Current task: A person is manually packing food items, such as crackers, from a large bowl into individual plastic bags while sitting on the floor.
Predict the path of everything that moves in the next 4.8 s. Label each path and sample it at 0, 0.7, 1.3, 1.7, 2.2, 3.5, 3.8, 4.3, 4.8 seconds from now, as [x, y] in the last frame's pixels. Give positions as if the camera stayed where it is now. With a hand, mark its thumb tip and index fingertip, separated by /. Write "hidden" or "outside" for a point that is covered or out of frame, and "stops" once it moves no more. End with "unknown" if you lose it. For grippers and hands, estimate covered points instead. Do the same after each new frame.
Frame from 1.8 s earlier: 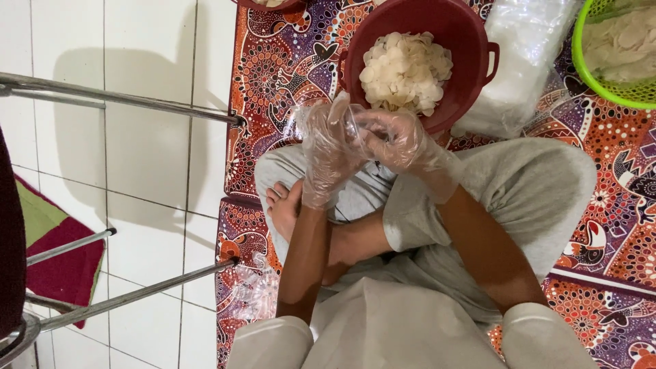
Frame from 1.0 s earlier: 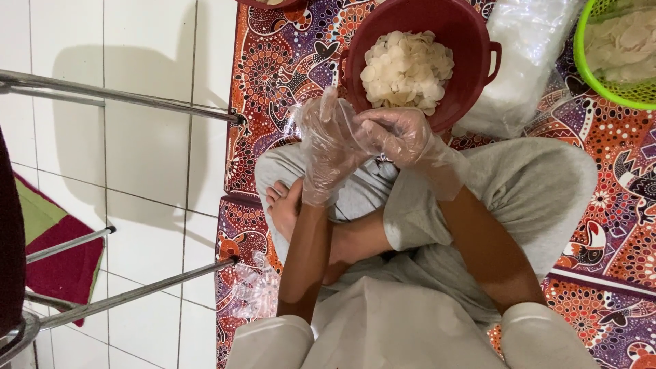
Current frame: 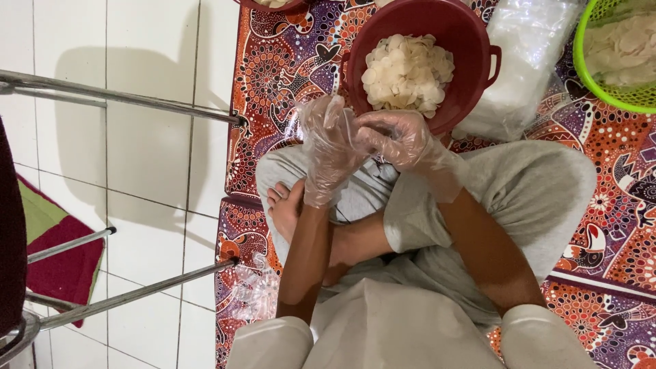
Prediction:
clear plastic bag: [333, 127] [337, 128] [340, 127] [345, 131] [339, 133] [368, 124] [340, 145] [289, 162] [307, 139]
left hand: [371, 120]/[344, 89] [392, 145]/[355, 98] [378, 141]/[366, 104] [398, 182]/[351, 109] [367, 143]/[364, 151] [359, 214]/[352, 206] [318, 182]/[364, 151] [353, 186]/[341, 152] [332, 150]/[311, 130]
right hand: [356, 132]/[353, 125] [371, 121]/[360, 120] [362, 132]/[362, 116] [370, 133]/[366, 134] [362, 134]/[366, 134] [402, 143]/[398, 132] [402, 171]/[394, 166] [385, 205]/[380, 193] [369, 139]/[369, 132]

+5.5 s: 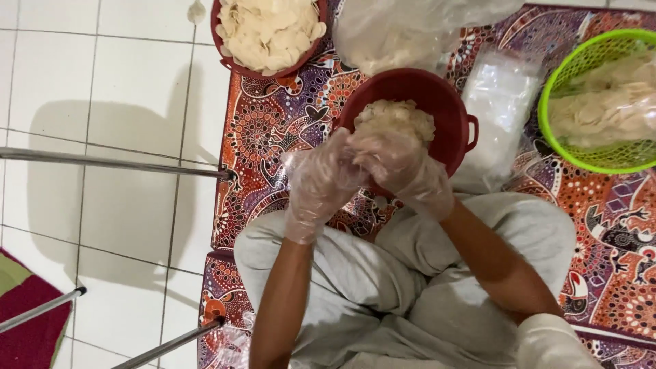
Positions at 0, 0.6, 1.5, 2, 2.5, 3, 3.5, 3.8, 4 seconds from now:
clear plastic bag: [328, 159] [334, 152] [337, 153] [344, 157] [347, 158] [345, 158] [347, 157] [287, 144] [282, 135]
left hand: [361, 150]/[343, 131] [360, 154]/[335, 126] [362, 157]/[339, 126] [372, 169]/[345, 130] [375, 174]/[351, 131] [368, 173]/[346, 134] [375, 177]/[350, 131] [316, 141]/[290, 119] [317, 139]/[276, 116]
right hand: [352, 155]/[350, 138] [385, 139]/[383, 137] [386, 142]/[391, 137] [375, 145]/[376, 143] [364, 146]/[364, 142] [370, 151]/[370, 145] [364, 144]/[362, 136] [381, 137]/[390, 108] [381, 137]/[387, 110]

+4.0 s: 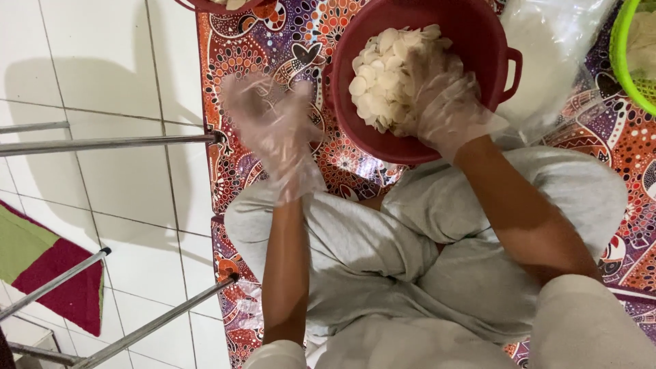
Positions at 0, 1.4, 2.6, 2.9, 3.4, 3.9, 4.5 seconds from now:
clear plastic bag: [266, 103] [305, 95] [304, 99] [304, 98] [324, 103] [345, 116] [336, 107]
round white cracker: hidden hidden hidden hidden [394, 84] [375, 95] hidden
left hand: [310, 105]/[257, 78] [344, 91]/[302, 70] [344, 95]/[304, 72] [345, 95]/[304, 73] [354, 99]/[316, 71] [374, 109]/[338, 83] [371, 117]/[323, 72]
right hand: [393, 91]/[402, 55] [418, 82]/[409, 51] [375, 107]/[370, 82] [395, 86]/[395, 76] [397, 87]/[394, 65] [382, 97]/[391, 108] [430, 83]/[421, 45]

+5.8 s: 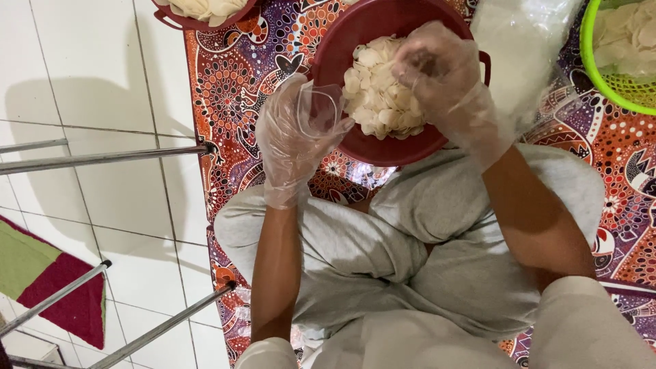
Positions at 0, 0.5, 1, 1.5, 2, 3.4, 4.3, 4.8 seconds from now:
right hand: [389, 72]/[399, 71] [379, 88]/[385, 69] [382, 101]/[386, 65] [380, 98]/[379, 62] [380, 102]/[376, 79] [382, 99]/[378, 56] [396, 72]/[396, 47] [401, 73]/[389, 65]

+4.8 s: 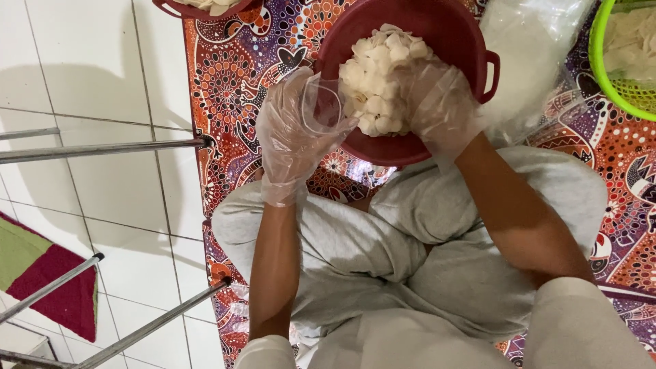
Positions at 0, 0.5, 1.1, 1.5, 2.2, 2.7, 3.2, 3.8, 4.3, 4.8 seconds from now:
clear plastic bag: [323, 107] [325, 107] [331, 111] [299, 103] [274, 97] [280, 99] [293, 98] [292, 96] [289, 96] [322, 113]
round white cracker: hidden [392, 70] [355, 109] hidden hidden hidden hidden hidden hidden hidden
left hand: [361, 117]/[312, 73] [361, 120]/[315, 74] [366, 124]/[319, 75] [336, 96]/[287, 72] [315, 86]/[268, 65] [321, 91]/[278, 65] [334, 99]/[285, 68] [334, 97]/[289, 70] [333, 97]/[288, 70] [354, 104]/[314, 80]
right hand: [407, 68]/[395, 59] [393, 68]/[394, 76] [365, 106]/[362, 98] [373, 110]/[380, 93] [389, 102]/[382, 89] [383, 95]/[388, 100] [406, 83]/[409, 57] [388, 114]/[379, 100] [390, 106]/[377, 98] [377, 86]/[385, 85]

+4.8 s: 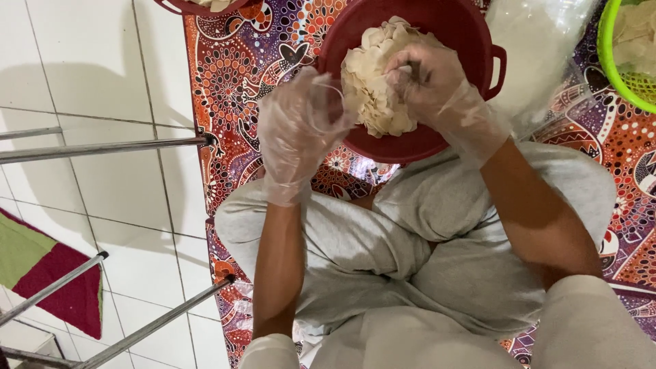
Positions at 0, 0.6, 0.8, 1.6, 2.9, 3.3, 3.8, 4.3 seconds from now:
small bunch of white crackers: hidden hidden hidden hidden hidden [374, 85] [353, 103] hidden
left hand: [358, 98]/[317, 73] [364, 100]/[319, 68] [363, 109]/[319, 67] [355, 120]/[319, 88] [358, 105]/[314, 67] [353, 100]/[320, 72] [361, 101]/[323, 75] [360, 99]/[322, 73]
right hand: [381, 79]/[390, 79] [391, 86]/[404, 43] [387, 97]/[402, 68] [399, 118]/[387, 103] [393, 108]/[396, 96] [387, 92]/[390, 90] [369, 108]/[378, 102] [394, 72]/[393, 39]

